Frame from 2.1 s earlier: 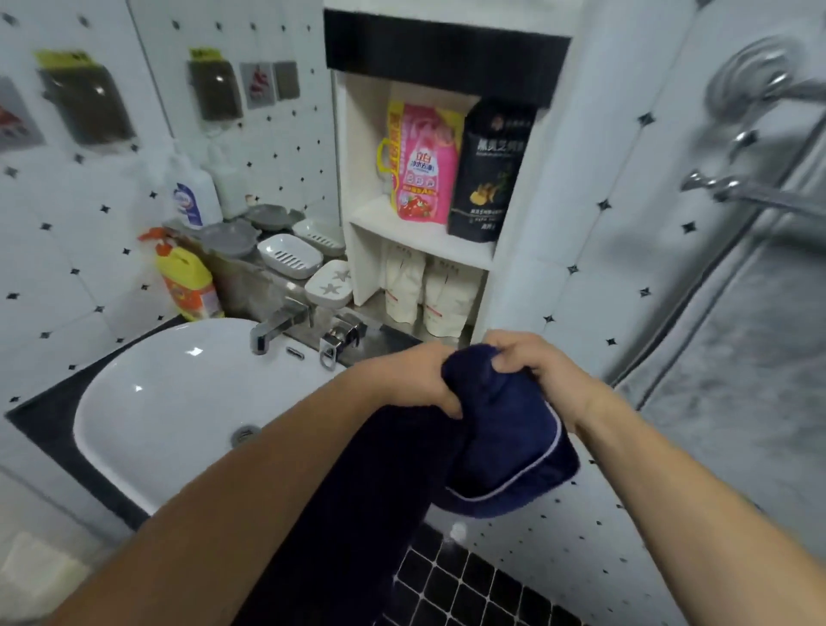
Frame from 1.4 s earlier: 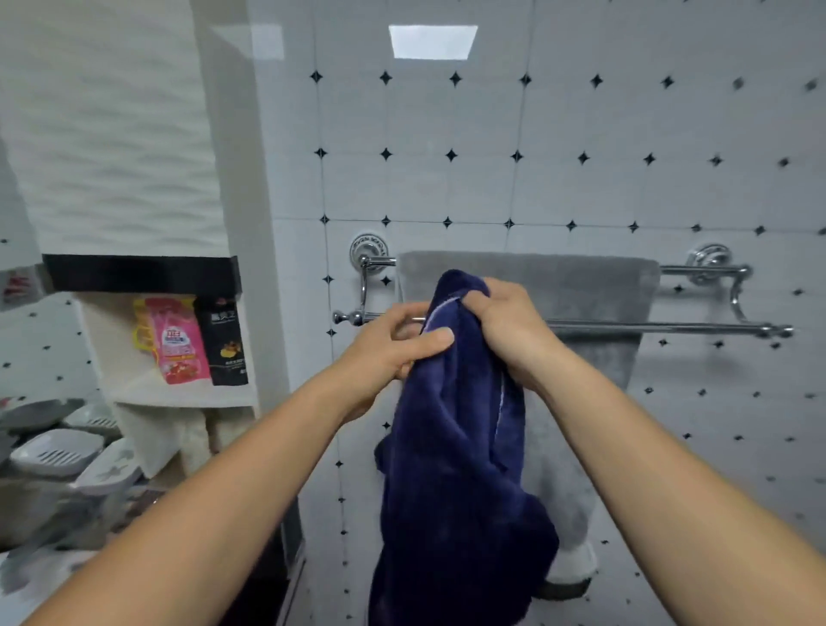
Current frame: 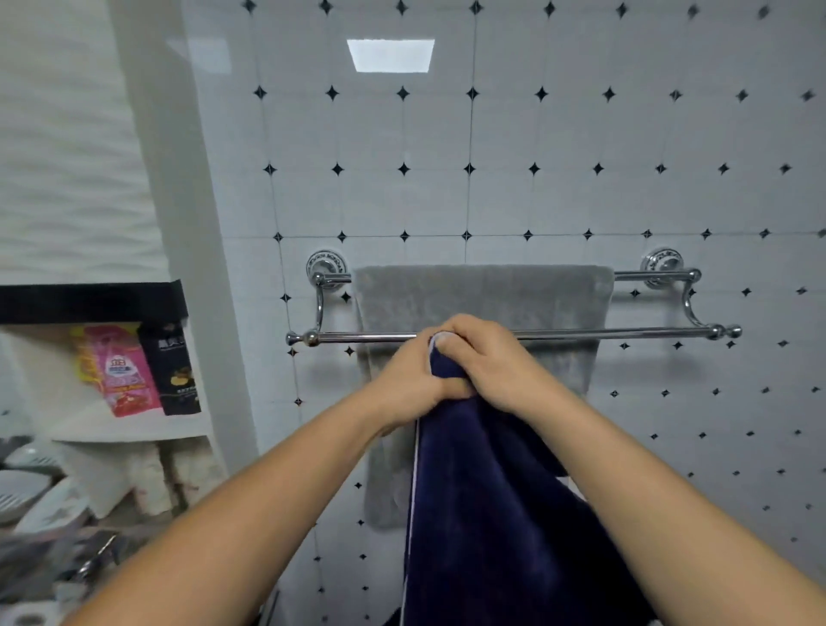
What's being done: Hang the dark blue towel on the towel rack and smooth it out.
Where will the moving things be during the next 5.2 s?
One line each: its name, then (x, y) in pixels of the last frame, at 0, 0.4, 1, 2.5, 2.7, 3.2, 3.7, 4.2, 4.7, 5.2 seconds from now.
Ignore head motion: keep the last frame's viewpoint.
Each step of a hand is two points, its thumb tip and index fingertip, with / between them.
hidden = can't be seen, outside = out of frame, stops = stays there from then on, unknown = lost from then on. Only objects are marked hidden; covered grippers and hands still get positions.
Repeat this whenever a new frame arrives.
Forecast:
dark blue towel with white trim: (503, 516) (467, 440) (425, 455) (455, 558) (468, 593) outside (461, 624) (472, 619) (492, 575) (490, 580)
left hand: (467, 394)/(479, 357) (435, 285)/(447, 278) (382, 321)/(399, 308) (304, 331)/(305, 343) (291, 364)/(289, 378) (327, 420)/(332, 425) (320, 433)/(319, 441) (344, 430)/(344, 442) (479, 436)/(481, 446) (465, 419)/(481, 436)
right hand: (435, 340)/(432, 350) (516, 402)/(502, 399) (477, 353)/(470, 351) (675, 480)/(680, 486) (673, 465)/(678, 466) (621, 456)/(602, 443) (661, 459)/(622, 424) (647, 431)/(658, 449) (472, 421)/(477, 448) (478, 420)/(473, 434)

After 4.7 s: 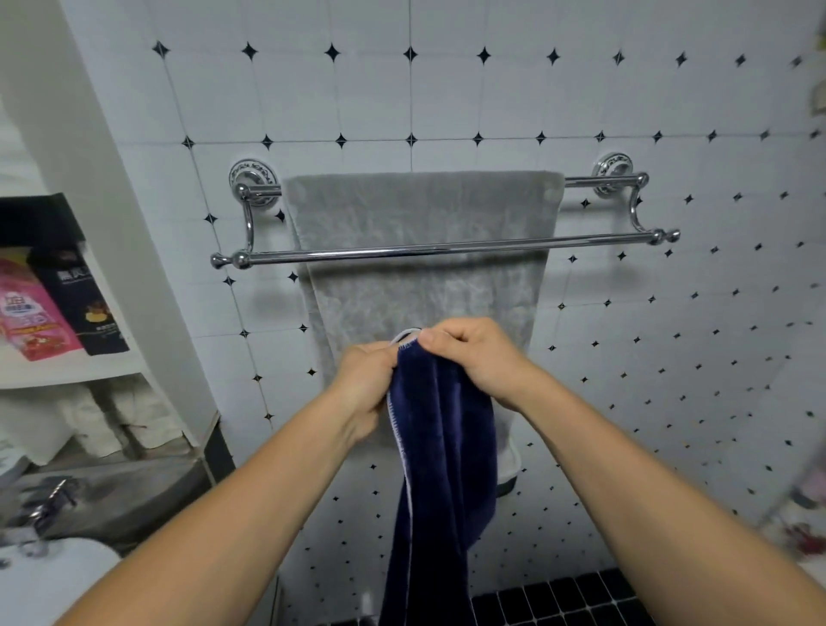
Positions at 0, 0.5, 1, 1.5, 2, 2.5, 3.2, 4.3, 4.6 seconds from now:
dark blue towel with white trim: (439, 471) (437, 475) (418, 482) (397, 475) (405, 464) (425, 461) (406, 473) (470, 354) (474, 345)
left hand: (426, 349)/(429, 358) (411, 333)/(429, 349) (391, 350)/(403, 336) (306, 347)/(286, 333) (293, 351)/(307, 344) (297, 354)/(296, 344) (299, 328)/(292, 316) (353, 269)/(345, 243) (367, 227)/(349, 229)
right hand: (418, 334)/(423, 359) (424, 332)/(419, 346) (415, 420)/(421, 419) (530, 415)/(536, 398) (530, 361)/(536, 348) (546, 311)/(547, 314) (538, 308)/(548, 317) (588, 244)/(584, 234) (581, 190)/(578, 213)

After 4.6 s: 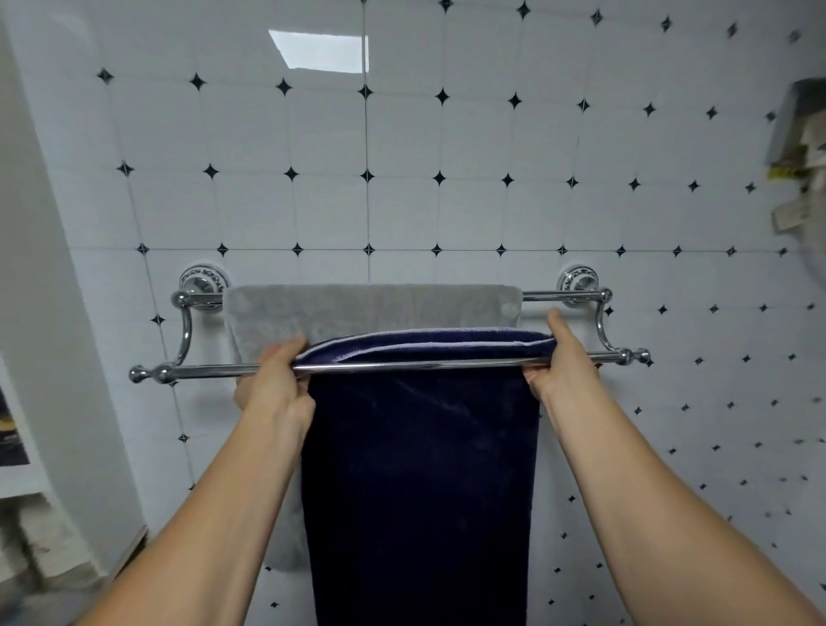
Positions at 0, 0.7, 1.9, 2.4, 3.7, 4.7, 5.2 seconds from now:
dark blue towel with white trim: (419, 478) (420, 484) (453, 482) (447, 497) (431, 513) (404, 506) (410, 535)
left hand: (308, 339)/(290, 339) (311, 356)/(283, 348) (321, 354)/(336, 382) (350, 387)/(361, 381) (312, 475)/(313, 470) (295, 372)/(299, 380) (263, 497)/(272, 504)
right hand: (536, 307)/(539, 326) (523, 341)/(528, 360) (548, 418)/(564, 436) (555, 423)/(571, 443) (559, 478)/(555, 494) (517, 366)/(511, 372) (541, 509)/(527, 508)

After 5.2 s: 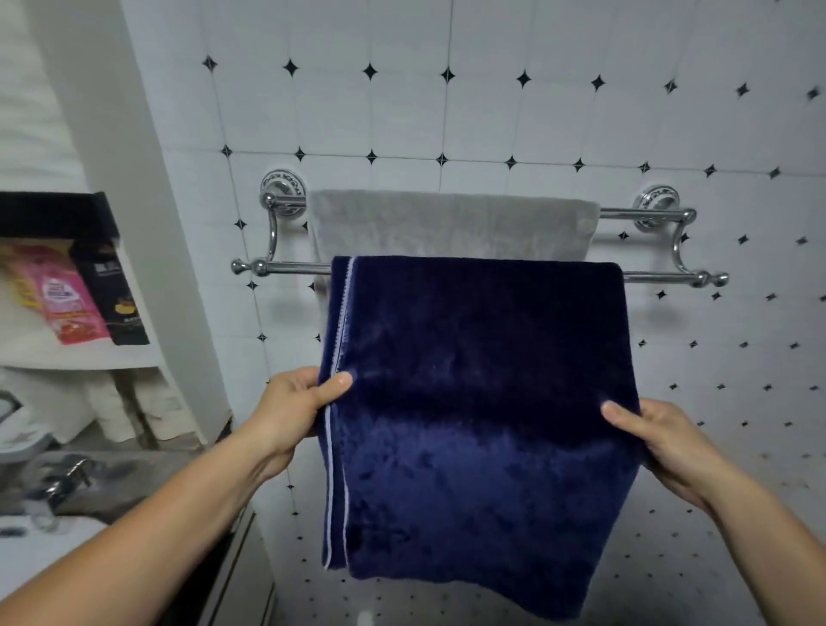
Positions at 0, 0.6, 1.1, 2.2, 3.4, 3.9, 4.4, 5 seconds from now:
dark blue towel with white trim: (478, 419) (464, 383) (463, 397) (485, 388) (445, 393) (454, 385) (447, 371) (436, 380)
left hand: (351, 378)/(356, 385) (372, 278)/(367, 280) (358, 305)/(354, 304) (297, 260)/(288, 259) (328, 258)/(319, 289) (323, 249)/(311, 258) (308, 243)/(300, 249) (298, 273)/(270, 260)
right hand: (600, 408)/(583, 409) (589, 275)/(578, 283) (595, 315)/(596, 315) (608, 257)/(598, 277) (582, 293)/(586, 290) (589, 278)/(627, 272) (583, 257)/(587, 261) (563, 277)/(580, 287)

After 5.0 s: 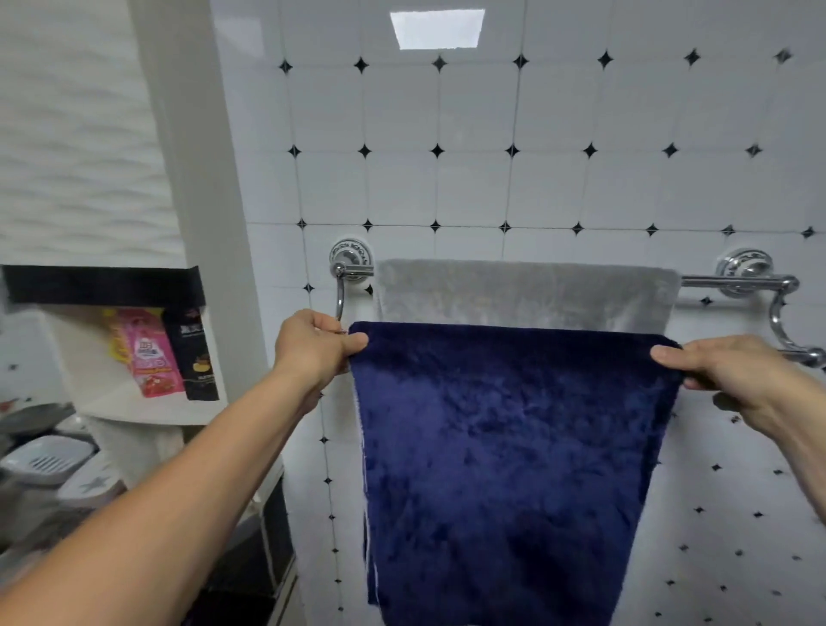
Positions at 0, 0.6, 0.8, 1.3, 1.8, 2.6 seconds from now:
dark blue towel with white trim: (506, 465) (500, 468) (498, 467) (490, 475) (497, 468) (490, 481)
left hand: (363, 343)/(339, 331) (371, 351)/(347, 342) (367, 354)/(343, 339) (365, 342)/(347, 332) (384, 347)/(384, 349) (384, 365)/(378, 375)
right hand: (645, 353)/(667, 366) (638, 367)/(649, 377) (640, 380)/(667, 388) (641, 368)/(644, 370) (630, 377)/(626, 372) (629, 388)/(633, 390)

